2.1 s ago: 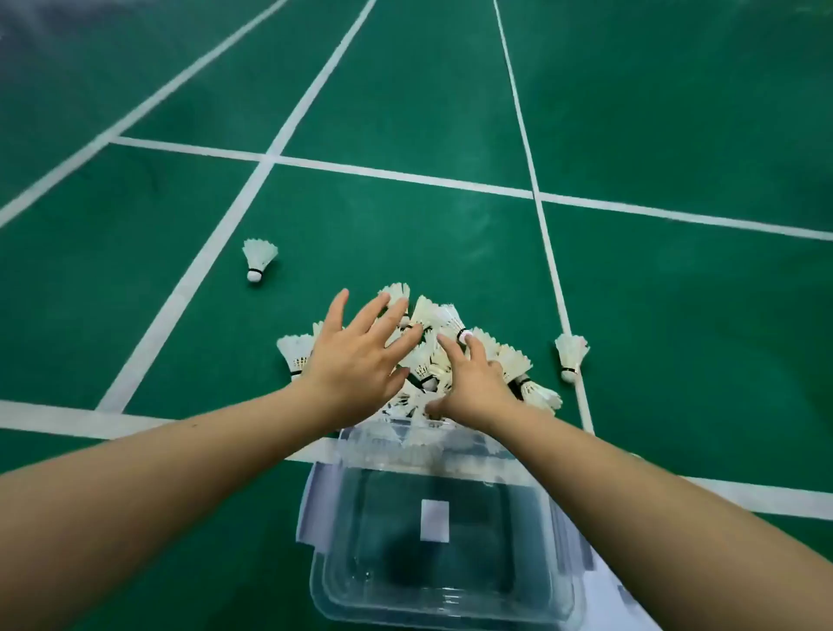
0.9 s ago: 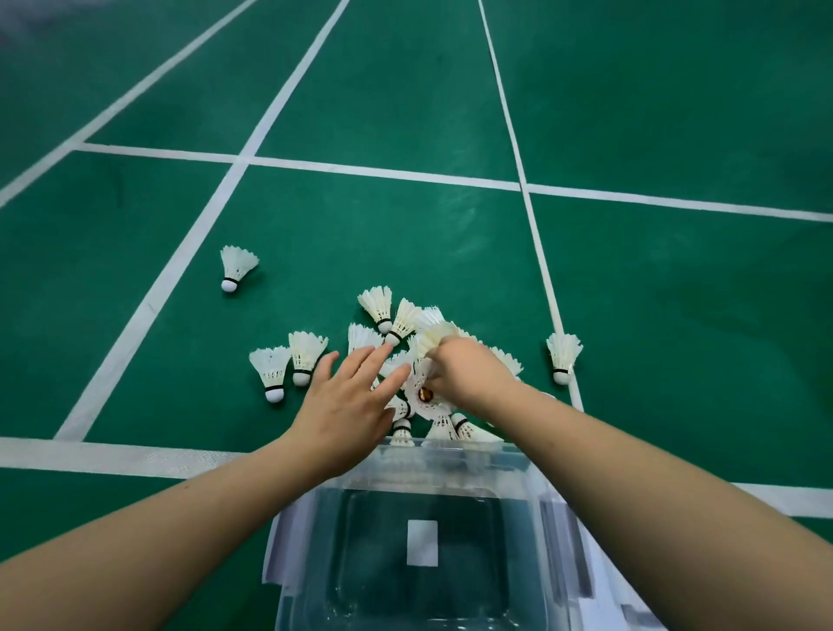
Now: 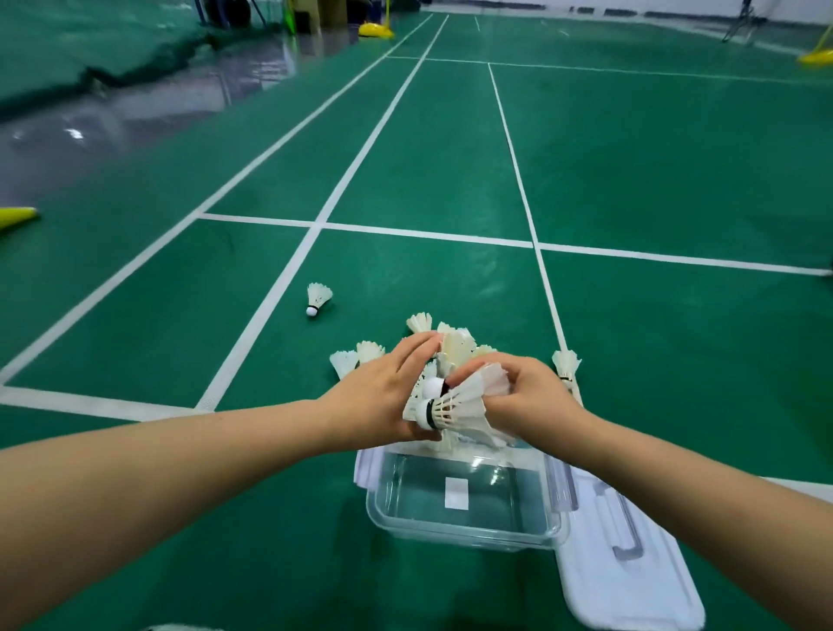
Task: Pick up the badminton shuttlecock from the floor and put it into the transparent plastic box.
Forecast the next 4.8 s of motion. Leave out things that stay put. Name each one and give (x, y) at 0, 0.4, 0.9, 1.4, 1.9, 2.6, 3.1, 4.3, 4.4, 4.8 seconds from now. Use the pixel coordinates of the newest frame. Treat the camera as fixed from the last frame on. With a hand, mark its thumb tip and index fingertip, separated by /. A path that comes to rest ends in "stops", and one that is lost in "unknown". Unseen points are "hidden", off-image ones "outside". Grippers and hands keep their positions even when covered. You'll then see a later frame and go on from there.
cream feather shuttlecock: (454, 349) (454, 359) (449, 454) (441, 461) (442, 463) (424, 451) stops
white feather shuttlecock: (427, 390) (474, 386) (508, 402) (506, 407) (511, 413) (576, 398) (534, 405) (491, 433) (491, 434) (481, 436)
white feather shuttlecock: (462, 406) (463, 411) (496, 456) (497, 470) (501, 476) (537, 450) (547, 416) (537, 441) (535, 440) (530, 440)
left hand: (447, 436)/(442, 333) (446, 395)/(450, 329) (427, 455)/(452, 436) (423, 458)/(450, 439) (442, 471)/(458, 427) (558, 467)/(552, 399) (506, 444)/(500, 396) (460, 466)/(466, 430) (460, 467)/(468, 434) (449, 468)/(458, 429)
right hand: (466, 405)/(447, 388) (462, 413)/(449, 396) (493, 446)/(487, 435) (491, 456)/(485, 444) (494, 462)/(487, 448) (516, 421)/(518, 418) (542, 430)/(540, 399) (534, 449)/(529, 425) (532, 451)/(526, 426) (528, 449)/(522, 425)

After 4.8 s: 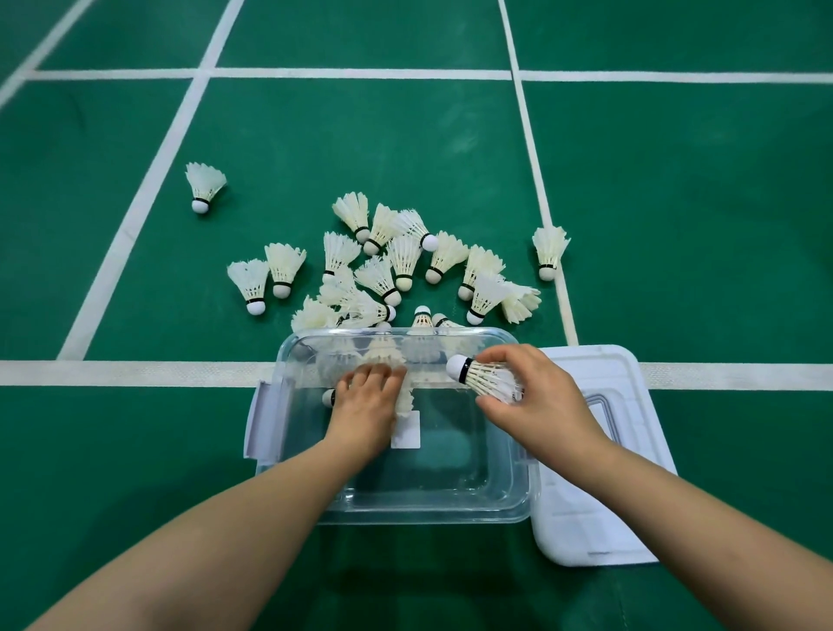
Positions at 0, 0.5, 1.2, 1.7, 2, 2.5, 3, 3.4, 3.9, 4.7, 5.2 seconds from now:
white feather shuttlecock: (400, 397) (381, 408) stops
white feather shuttlecock: (484, 377) (475, 377) (495, 391) (448, 383) (434, 387) (417, 401) stops
cream feather shuttlecock: (480, 268) (480, 268) (480, 268) (480, 268) (480, 268) (480, 268) (480, 268) (480, 268) (480, 268) (489, 250) (487, 295)
cream feather shuttlecock: (521, 302) (521, 302) (521, 302) (521, 302) (521, 302) (521, 302) (521, 302) (521, 302) (521, 302) (520, 312) (520, 323)
white feather shuttlecock: (485, 297) (485, 297) (485, 297) (485, 297) (485, 297) (485, 297) (485, 297) (485, 297) (477, 298) (502, 280) (509, 353)
left hand: (390, 405)/(400, 354) (432, 402)/(409, 351) (490, 408)/(503, 357) (456, 401)/(442, 355) (439, 396)/(432, 354) (413, 402)/(409, 368) (455, 332)/(445, 325) (477, 272)/(473, 274) (441, 259)/(439, 246) (458, 281)/(452, 258) (475, 327)/(468, 255)
right hand: (481, 393)/(472, 358) (474, 394)/(463, 358) (476, 384)/(483, 289) (491, 361)/(521, 294) (496, 370)/(520, 311) (504, 373)/(522, 322) (504, 344)/(517, 300) (497, 288)/(507, 242) (461, 310)/(461, 261) (477, 279)/(486, 262) (479, 349)/(486, 326)

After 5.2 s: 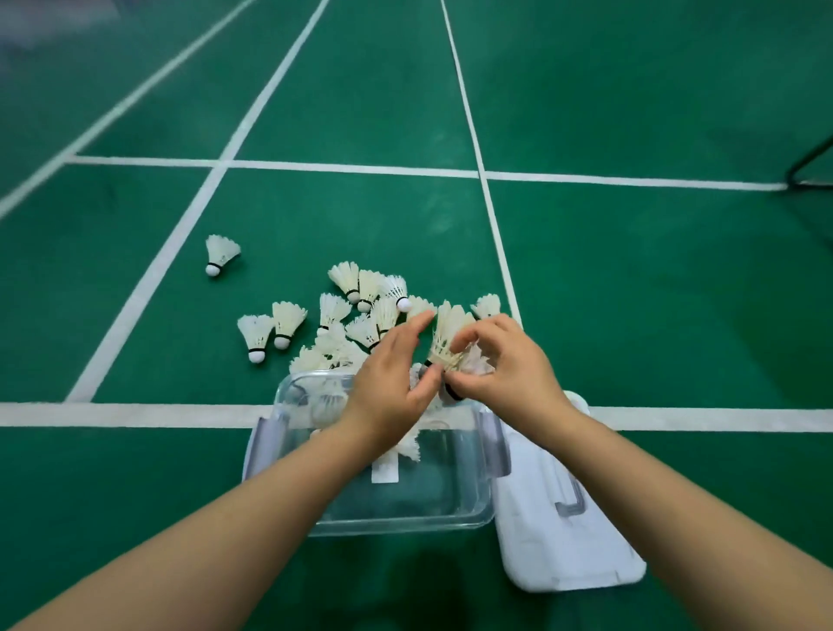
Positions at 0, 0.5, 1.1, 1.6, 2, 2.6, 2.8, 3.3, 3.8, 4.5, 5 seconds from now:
cream feather shuttlecock: (448, 334) (411, 383) (444, 424) (437, 437) (412, 436) stops
cream feather shuttlecock: (474, 358) (455, 400) (469, 365) (469, 371) (469, 374) (472, 379) (463, 390) (443, 403) (448, 406) (441, 424) (432, 429)
white feather shuttlecock: (465, 377) (456, 414) (481, 375) (481, 380) (481, 383) (486, 390) (480, 396) (478, 377) (489, 378) (495, 390) (496, 391)
left hand: (441, 361)/(435, 308) (422, 402)/(411, 354) (442, 443)/(437, 399) (429, 449)/(433, 404) (397, 440)/(411, 402) (459, 438)/(439, 373) (470, 418)/(463, 352) (441, 413)/(433, 382) (451, 420)/(440, 386) (433, 434)/(419, 400) (416, 434)/(413, 412)
right hand: (444, 377)/(448, 358) (435, 416)/(429, 375) (459, 372)/(471, 334) (461, 379)/(474, 343) (460, 382)/(470, 348) (465, 390)/(475, 357) (460, 397)/(468, 361) (462, 373)/(475, 343) (475, 371)/(488, 343) (475, 387)/(494, 362) (478, 389)/(493, 364)

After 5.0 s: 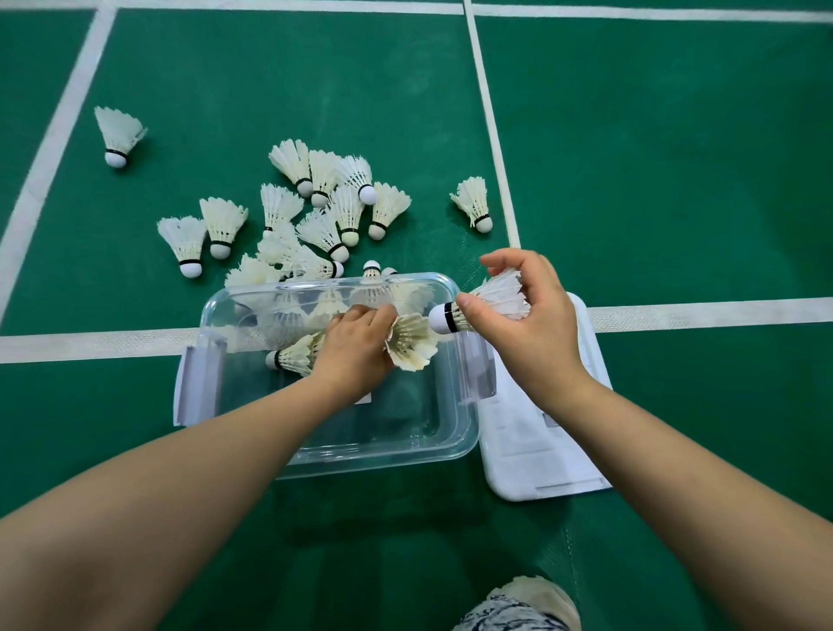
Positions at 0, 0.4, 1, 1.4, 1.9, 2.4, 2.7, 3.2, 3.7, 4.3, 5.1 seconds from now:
white feather shuttlecock: (483, 303) (476, 303) (481, 304) (480, 303) (477, 307) (391, 340) (325, 394) (318, 418) (306, 421) stops
left hand: (390, 348)/(386, 324) (392, 345)/(392, 314) (408, 365)/(419, 315) (418, 374)/(434, 361) (427, 367)/(428, 327) (402, 367)/(410, 300) (330, 417)/(342, 370) (304, 427)/(329, 392) (342, 365)/(346, 328) (304, 235)/(274, 201) (298, 234)/(274, 204)
right hand: (459, 298)/(480, 264) (454, 295)/(473, 263) (458, 293)/(479, 261) (460, 295)/(479, 264) (456, 299)/(473, 268) (363, 343)/(374, 291) (371, 342)/(378, 293) (397, 320)/(389, 289) (392, 293)/(376, 267) (344, 265)/(333, 184) (328, 243)/(342, 207)

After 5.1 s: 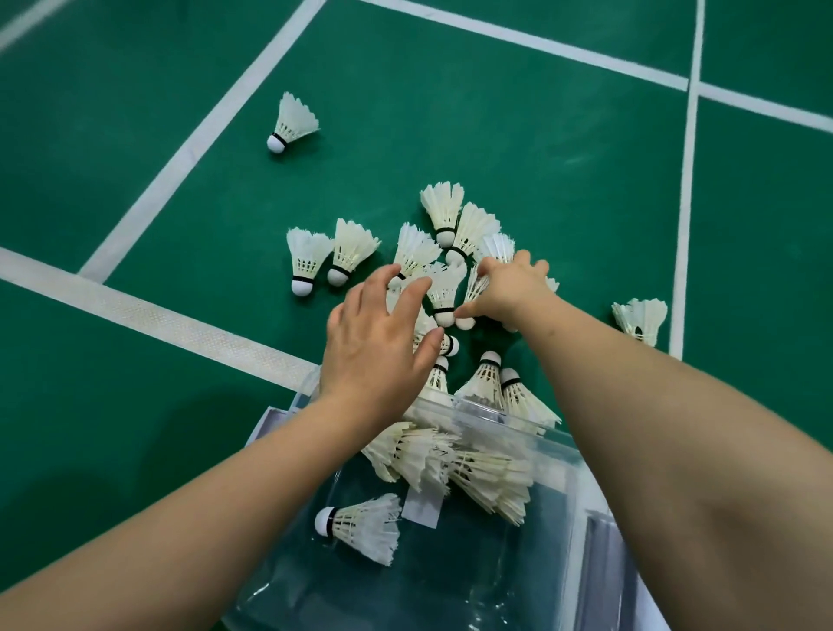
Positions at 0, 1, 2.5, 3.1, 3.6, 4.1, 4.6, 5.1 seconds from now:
cream feather shuttlecock: (474, 294) (530, 325) (401, 548) (387, 547) stops
white feather shuttlecock: (496, 252) (598, 247) (516, 505) (522, 532) (509, 550) (481, 477) (472, 546) (434, 554)
cream feather shuttlecock: (540, 289) hidden hidden hidden (521, 602) (578, 536) (573, 523) (555, 532)
left hand: (437, 322)/(421, 273) (487, 386)/(479, 297) (404, 574)/(433, 514) (428, 574)/(461, 479) (523, 610)/(540, 468) (518, 529)/(504, 402) (467, 595)/(486, 503) (429, 594)/(459, 513)
right hand: (450, 312)/(478, 275) (545, 296)/(556, 296) (455, 553)/(458, 521) (469, 578)/(466, 548) (466, 630)/(453, 567) (605, 576)/(613, 458) (613, 552)/(605, 461) (586, 557)/(574, 469)

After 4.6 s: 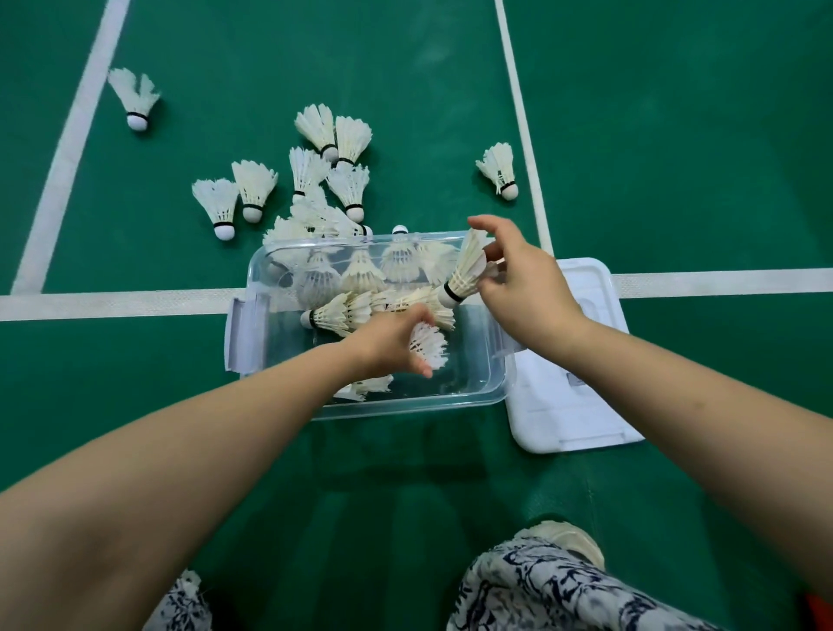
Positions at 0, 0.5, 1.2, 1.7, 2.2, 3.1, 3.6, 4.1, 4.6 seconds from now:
white feather shuttlecock: (426, 346) (405, 371) (397, 376) stops
cream feather shuttlecock: (465, 271) (456, 282) (447, 279) (446, 321) (437, 363) (427, 370) stops
white feather shuttlecock: (349, 190) (349, 190) (349, 190) (349, 190) (349, 190) (349, 190) (349, 190) (361, 175) (369, 184)
left hand: (432, 376)/(428, 321) (411, 395)/(415, 343) (470, 316)/(473, 249) (447, 347)/(443, 298) (426, 375)/(437, 331) (354, 281)/(369, 272) (286, 193)/(302, 185) (269, 204)/(281, 197) (267, 206)/(281, 196)
right hand: (488, 270)/(465, 218) (476, 283)/(451, 235) (455, 287)/(435, 246) (473, 268)/(468, 244) (472, 276)/(460, 257) (430, 209)/(425, 181) (347, 235)/(307, 168) (331, 238)/(303, 196) (346, 203)/(335, 201)

